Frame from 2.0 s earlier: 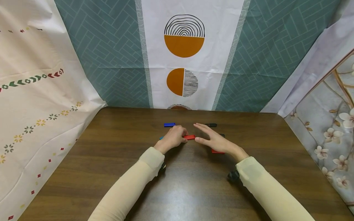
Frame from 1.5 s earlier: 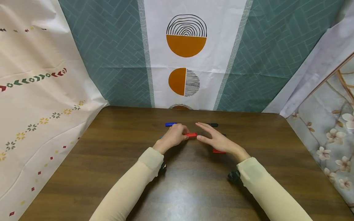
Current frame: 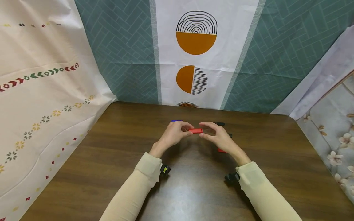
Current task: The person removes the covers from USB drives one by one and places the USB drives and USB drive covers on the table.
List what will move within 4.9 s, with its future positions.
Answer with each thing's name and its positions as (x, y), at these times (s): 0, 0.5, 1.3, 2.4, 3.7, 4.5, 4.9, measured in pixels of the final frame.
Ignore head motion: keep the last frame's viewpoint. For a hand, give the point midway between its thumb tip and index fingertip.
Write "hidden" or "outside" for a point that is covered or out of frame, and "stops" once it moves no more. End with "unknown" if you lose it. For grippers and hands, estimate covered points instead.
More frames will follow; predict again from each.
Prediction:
red USB drive: (197, 131) (198, 131) (200, 132) (202, 131) (208, 126) stops
red USB drive cover: (191, 131) (192, 131) (193, 131) (194, 130) (191, 125) stops
left hand: (192, 132) (193, 131) (195, 132) (194, 132) (191, 127) stops
right hand: (198, 129) (198, 131) (199, 133) (201, 133) (208, 128) stops

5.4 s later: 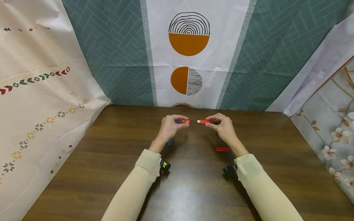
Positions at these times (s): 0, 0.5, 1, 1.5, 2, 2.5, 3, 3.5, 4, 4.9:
red USB drive: (205, 122) (203, 118) (202, 116) (201, 114) (201, 115) (201, 117) (199, 119) stops
red USB drive cover: (187, 122) (187, 119) (188, 115) (186, 114) (187, 115) (189, 117) (189, 119) stops
left hand: (187, 122) (187, 120) (188, 116) (186, 114) (188, 115) (188, 118) stops
right hand: (205, 123) (203, 119) (202, 117) (200, 115) (201, 116) (200, 118) (199, 119) stops

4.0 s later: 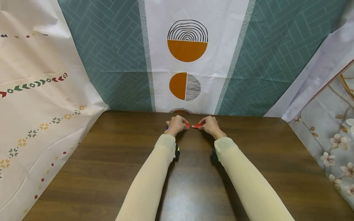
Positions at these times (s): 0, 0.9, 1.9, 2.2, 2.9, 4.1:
left hand: (187, 126) (187, 125) (188, 123) (191, 122) (196, 125) (202, 128)
right hand: (197, 127) (198, 126) (203, 124) (207, 125) (214, 128) (214, 130)

